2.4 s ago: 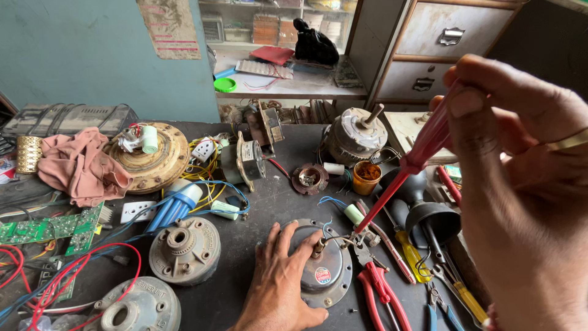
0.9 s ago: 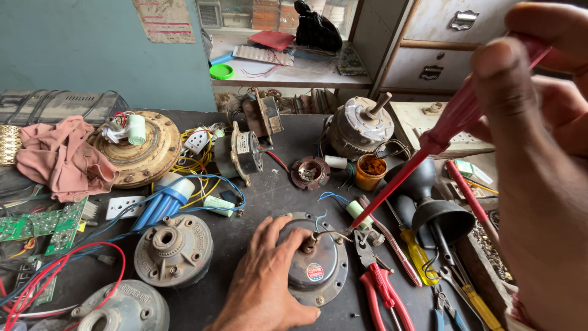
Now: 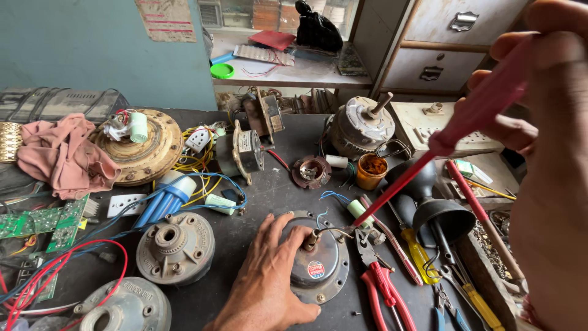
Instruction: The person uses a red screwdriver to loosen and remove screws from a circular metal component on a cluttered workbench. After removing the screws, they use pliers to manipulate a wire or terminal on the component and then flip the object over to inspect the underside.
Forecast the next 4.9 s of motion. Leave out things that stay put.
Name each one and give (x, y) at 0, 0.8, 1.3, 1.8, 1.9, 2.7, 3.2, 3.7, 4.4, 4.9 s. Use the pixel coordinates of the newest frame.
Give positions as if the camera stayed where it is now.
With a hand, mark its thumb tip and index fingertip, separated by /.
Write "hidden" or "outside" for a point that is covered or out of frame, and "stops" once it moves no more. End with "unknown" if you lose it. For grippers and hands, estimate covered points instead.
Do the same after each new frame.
red screwdriver: (440, 145) (445, 142) (458, 149) (382, 221) (370, 231) (360, 226) (497, 210) (472, 230) (453, 235) (433, 231)
small metal screw: (342, 239) (338, 238) (339, 237) (341, 240) (344, 243) (344, 221) (339, 219) (333, 217) stops
small metal screw: (321, 297) (321, 297) (321, 297) (321, 297) (321, 297) (321, 297) (330, 293) (333, 294) (330, 297) (328, 300)
left hand: (311, 309)/(304, 225) (309, 308)/(305, 225) (309, 307)/(304, 225) (311, 308)/(302, 223) (308, 307)/(301, 224) (311, 310)/(304, 226) (330, 309)/(301, 222) (334, 310)/(303, 229) (329, 309)/(306, 227) (325, 311)/(307, 225)
right hand: (545, 60)/(513, 40) (552, 63)/(529, 43) (549, 93)/(497, 71) (360, 242)/(356, 234) (346, 250)/(347, 237) (348, 231)/(351, 224) outside/(542, 158) outside/(556, 176) (571, 144)/(548, 166) (564, 104)/(511, 101)

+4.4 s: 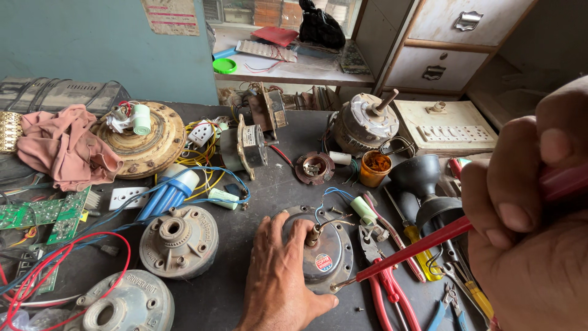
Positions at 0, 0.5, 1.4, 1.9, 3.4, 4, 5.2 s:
red screwdriver: (462, 225) (444, 219) (420, 243) (439, 256) (422, 278) (457, 203) (415, 198)
left hand: (332, 301)/(310, 220) (328, 303)/(311, 218) (326, 302)/(322, 217) (320, 304)/(315, 221) (315, 305)/(322, 227) (319, 303)/(314, 219) (317, 304)/(317, 218)
right hand: (584, 134)/(560, 156) (583, 91)/(528, 90) (575, 88)/(523, 143) (530, 126)/(476, 177) (569, 116)/(494, 103) (582, 108)/(510, 72) (549, 105)/(496, 59)

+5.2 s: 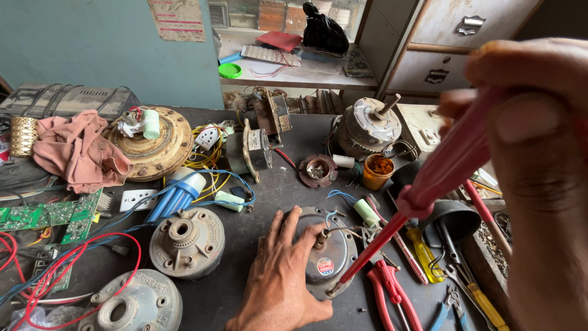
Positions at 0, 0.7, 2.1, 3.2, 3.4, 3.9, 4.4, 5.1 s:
red screwdriver: (415, 202) (426, 193) (440, 196) (349, 272) (351, 271) (370, 247) (363, 221) (505, 206)
small metal screw: (330, 293) (332, 289) (333, 294) (327, 288) (330, 287) hidden hidden (338, 218)
left hand: (321, 306)/(321, 221) (336, 306)/(317, 218) (333, 309)/(322, 220) (323, 316)/(312, 223) (328, 315)/(309, 217) (326, 314)/(314, 216) (308, 305)/(310, 215) (345, 291)/(310, 207)
right hand: (540, 116)/(492, 70) (557, 110)/(506, 85) (534, 103)/(520, 69) (329, 290)/(354, 280) (333, 292)/(348, 279) (352, 271)/(350, 256) (359, 234)/(356, 219) (505, 140)/(487, 144)

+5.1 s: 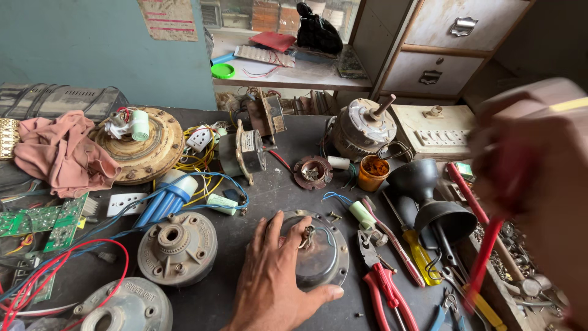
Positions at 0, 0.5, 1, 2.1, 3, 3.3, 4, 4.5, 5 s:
red screwdriver: (501, 207) (498, 191) (480, 207) (473, 195) (476, 196) (458, 190) (454, 198) (468, 206) (479, 207)
small metal screw: (344, 248) (345, 254) (345, 254) (345, 260) (345, 263) stops
left hand: (340, 294)/(304, 209) (337, 302)/(309, 211) (337, 303)/(312, 213) (329, 305)/(319, 220) (328, 306)/(314, 221) (332, 310)/(316, 220) (326, 309)/(319, 226) (324, 304)/(318, 222) (324, 304)/(317, 218)
right hand: (500, 140)/(482, 144) (580, 139)/(563, 170) (569, 159)/(559, 191) (571, 117)/(556, 155) (576, 146)/(551, 160) (580, 106)/(527, 122) (560, 95)/(546, 149) (585, 125)/(563, 142) outside/(579, 166)

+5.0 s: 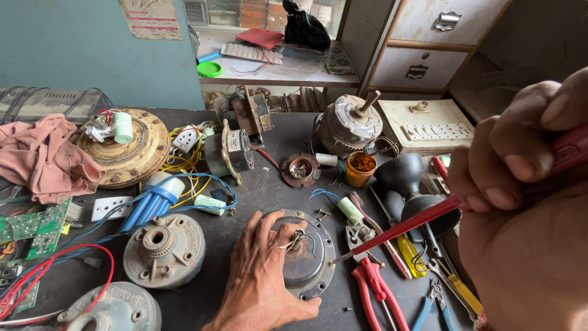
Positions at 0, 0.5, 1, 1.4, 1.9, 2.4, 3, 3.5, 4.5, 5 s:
red screwdriver: (455, 202) (447, 203) (438, 185) (441, 190) (431, 194) (445, 187) (434, 192) (454, 191) (426, 163) (436, 168)
right hand: (582, 135)/(546, 160) (583, 135)/(535, 161) (545, 107)/(508, 130) (554, 85)/(533, 141) (546, 84)/(527, 134) (572, 120)/(529, 166) (550, 109)/(511, 117) (573, 108)/(544, 131) (527, 84)/(496, 71) (517, 88)/(492, 60)

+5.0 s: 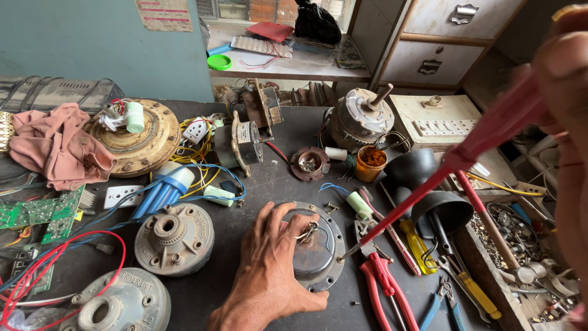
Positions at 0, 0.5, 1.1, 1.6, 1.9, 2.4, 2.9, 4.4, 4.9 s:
red screwdriver: (458, 159) (453, 157) (452, 157) (443, 151) (443, 151) (452, 155) (456, 161) (450, 151) (452, 151)
right hand: (554, 73)/(525, 45) (562, 66)/(524, 37) (554, 67)/(534, 53) (551, 71)/(530, 47) (548, 83)/(522, 50) (558, 60)/(534, 45) (528, 97)/(534, 59) (552, 71)/(510, 91) (548, 74)/(510, 62)

